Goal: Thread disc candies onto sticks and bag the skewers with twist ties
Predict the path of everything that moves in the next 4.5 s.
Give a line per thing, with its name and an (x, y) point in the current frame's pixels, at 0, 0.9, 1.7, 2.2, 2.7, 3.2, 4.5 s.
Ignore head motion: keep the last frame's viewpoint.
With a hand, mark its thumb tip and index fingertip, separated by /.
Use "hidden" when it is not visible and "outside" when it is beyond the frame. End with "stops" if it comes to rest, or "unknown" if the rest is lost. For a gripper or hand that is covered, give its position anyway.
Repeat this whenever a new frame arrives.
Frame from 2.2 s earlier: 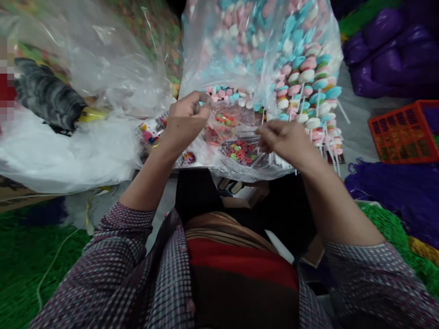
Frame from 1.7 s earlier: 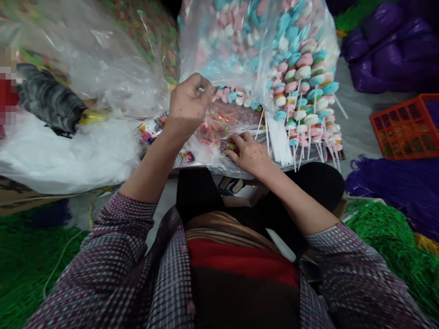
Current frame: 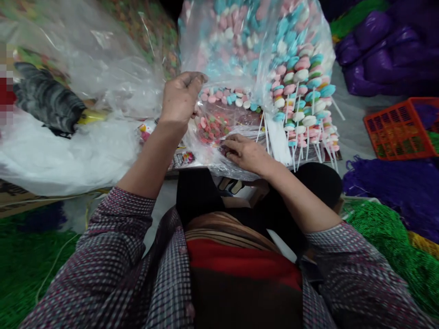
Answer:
small clear bag of colorful ring candies: (211, 122) (220, 125) (219, 124) (216, 127) (218, 127) stops
left hand: (208, 74)/(207, 82) (224, 90)/(230, 91) (220, 82)/(221, 87) (229, 75)/(217, 91) (226, 92)/(223, 95) (229, 85)/(222, 89) (225, 90)/(222, 91)
right hand: (230, 153)/(220, 145) (240, 102)/(245, 96) (256, 143)/(253, 144) (231, 151)/(230, 142) (254, 129)/(258, 129) (250, 92)/(245, 93) (251, 152)/(246, 152)

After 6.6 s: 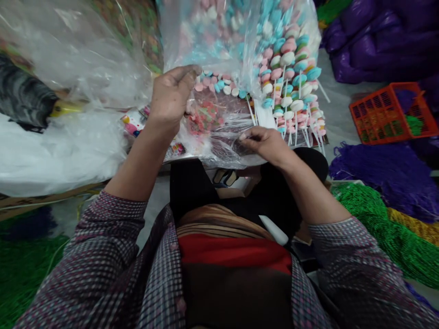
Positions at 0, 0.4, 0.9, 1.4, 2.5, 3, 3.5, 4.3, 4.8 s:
small clear bag of colorful ring candies: hidden (207, 110) (205, 112) (206, 114) (238, 101) (241, 101) (241, 101) (247, 100) (237, 112)
right hand: (241, 139)/(240, 141) (216, 83)/(217, 81) (227, 100)/(237, 110) (212, 106)/(217, 103) (257, 74)/(259, 92) (262, 81)/(260, 93) (262, 82)/(261, 93) (270, 77)/(265, 90) (249, 93)/(251, 103)

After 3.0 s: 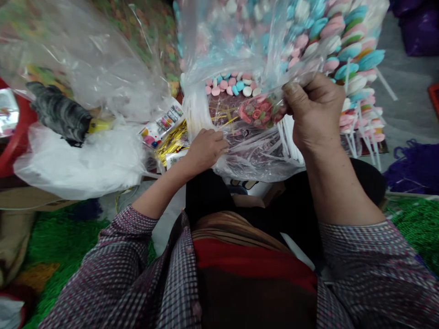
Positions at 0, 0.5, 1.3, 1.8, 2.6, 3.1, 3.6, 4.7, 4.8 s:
small clear bag of colorful ring candies: (261, 109) (262, 110) (269, 107) (257, 121) (253, 112) (253, 113) (255, 113) (271, 107) (271, 107)
gold twist tie: hidden hidden hidden hidden hidden hidden (230, 114) (281, 99) (280, 101)
left hand: (225, 147)/(223, 150) (236, 142)/(236, 143) (233, 133)/(236, 132) (235, 136)/(235, 138) (238, 140)/(235, 133) (231, 129)/(236, 129) (235, 126)/(231, 131) (273, 96)/(268, 96) (267, 98)/(261, 97)
right hand: (288, 87)/(286, 97) (288, 88)/(289, 97) (302, 78)/(294, 92) (271, 99)/(274, 109) (268, 98)/(268, 104) (267, 101)/(267, 105) (271, 94)/(271, 101) (282, 111)/(282, 113) (283, 112)/(284, 114)

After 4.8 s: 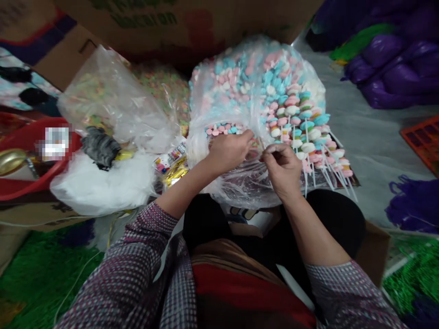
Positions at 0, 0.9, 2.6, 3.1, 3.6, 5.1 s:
small clear bag of colorful ring candies: (255, 147) hidden (188, 128) hidden hidden hidden
large clear bag of pastel disc candies: (235, 93) (235, 93) (233, 98) (230, 102) (235, 91) (235, 91)
left hand: (251, 141)/(249, 140) (257, 156)/(263, 156) (186, 123)/(189, 121) unknown
right hand: (264, 152)/(265, 153) (246, 156)/(253, 141) (230, 133)/(234, 136) (219, 152)/(221, 155) (216, 167)/(208, 165) (254, 175)/(247, 174)

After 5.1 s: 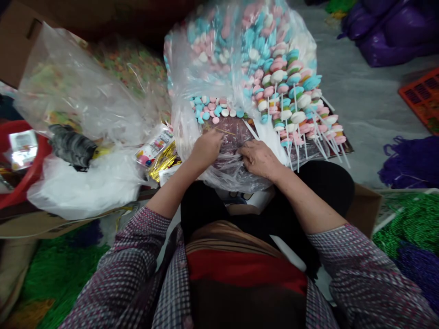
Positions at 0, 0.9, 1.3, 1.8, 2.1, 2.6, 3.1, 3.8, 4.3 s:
left hand: (220, 141)/(222, 142) (251, 119)/(247, 122) (251, 119)/(252, 119) (230, 125)/(229, 124) (220, 134)/(220, 135) (232, 122)/(234, 124) (240, 114)/(243, 116) (222, 115)/(223, 114) (223, 110)/(224, 113)
right hand: (244, 156)/(237, 157) (257, 137)/(251, 135) (257, 136)/(251, 135) (257, 136)/(249, 136) (256, 133)/(254, 136) (258, 133)/(256, 133) (259, 134)/(255, 132) (246, 131)/(245, 140) (249, 128)/(249, 137)

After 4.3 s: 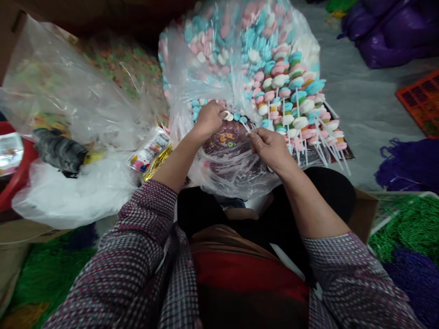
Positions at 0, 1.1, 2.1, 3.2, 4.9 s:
white lollipop stick: (248, 129) hidden (241, 149) (237, 147) (258, 148)
white disc candy: (228, 116) (227, 124) (224, 130) (221, 131) (257, 126)
left hand: (222, 113)/(223, 116) (224, 125)/(232, 122) (224, 127)/(223, 126) (223, 134)/(221, 124) (231, 132)/(229, 135)

